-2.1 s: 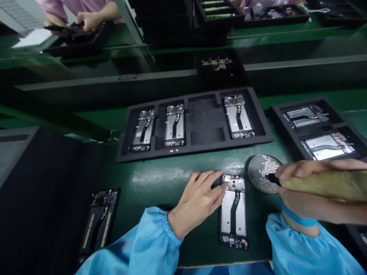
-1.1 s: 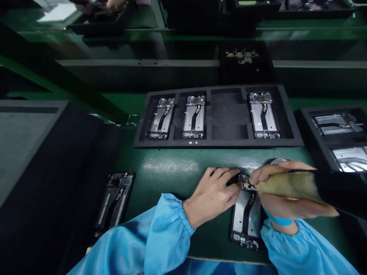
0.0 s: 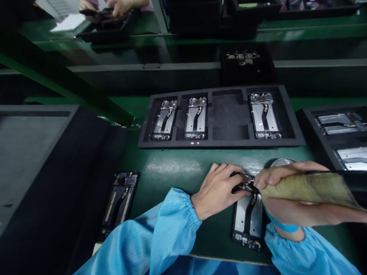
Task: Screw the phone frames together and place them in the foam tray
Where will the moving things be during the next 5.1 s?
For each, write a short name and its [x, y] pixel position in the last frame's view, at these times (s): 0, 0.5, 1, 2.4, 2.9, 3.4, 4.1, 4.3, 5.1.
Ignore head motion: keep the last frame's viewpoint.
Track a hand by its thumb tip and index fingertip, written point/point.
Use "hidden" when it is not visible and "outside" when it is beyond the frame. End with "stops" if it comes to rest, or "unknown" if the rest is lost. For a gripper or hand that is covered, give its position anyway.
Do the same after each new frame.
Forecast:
electric screwdriver with yellow taped grip: [307, 189] [293, 185] outside [286, 191] [343, 201] outside outside outside [361, 175]
silver phone frame with black ribbon cable: [249, 214] [248, 213] [248, 213] [248, 208] [230, 201] [227, 109] [231, 113] stops
silver phone frame with black ribbon cable: [264, 115] [264, 115] [264, 115] [264, 115] [264, 115] [264, 115] [264, 115] [262, 110] [270, 109]
left hand: [249, 191]/[247, 182] [247, 191]/[245, 178] [247, 192]/[250, 176] [241, 192]/[239, 184] [224, 198]/[233, 178] [229, 125]/[224, 114] [290, 119]/[276, 101] [277, 122]/[278, 100] [285, 108]/[298, 78]
right hand: outside/[297, 169] outside/[286, 167] outside/[353, 167] [363, 226]/[279, 172] outside/[330, 175] outside outside outside outside/[344, 161]

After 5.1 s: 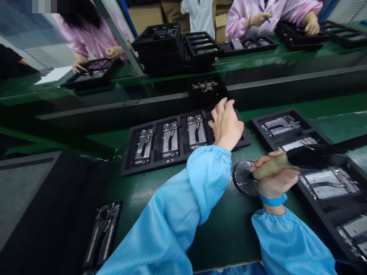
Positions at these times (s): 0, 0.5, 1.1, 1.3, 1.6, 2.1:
silver phone frame with black ribbon cable: [220, 126] [198, 200] [207, 212] stops
small phone circuit board: hidden [207, 186] [213, 187] [210, 188] [205, 210] [207, 210]
left hand: [231, 123]/[233, 102] [197, 225]/[217, 201] [208, 192]/[211, 182] [206, 196]/[211, 182] [202, 215]/[208, 200] [210, 184]/[209, 185]
right hand: [298, 171]/[271, 156] [290, 168]/[267, 153] [298, 170]/[268, 153] [296, 169]/[269, 153] stops

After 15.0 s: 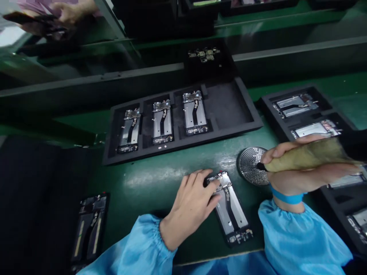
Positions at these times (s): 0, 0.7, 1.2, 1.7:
electric screwdriver with yellow taped grip: [304, 155] [308, 159] [236, 173] [247, 172]
silver phone frame with black ribbon cable: [230, 209] [225, 205] stops
right hand: outside/[295, 140] outside/[320, 147] [281, 189]/[231, 158] [292, 195]/[245, 153]

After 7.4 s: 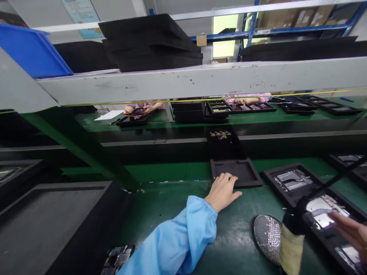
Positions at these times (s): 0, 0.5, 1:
black foam tray with small circuit boards: [229, 157] [221, 169] [220, 171]
left hand: [238, 192]/[239, 184] [214, 202]/[214, 200] [244, 203]/[244, 203]

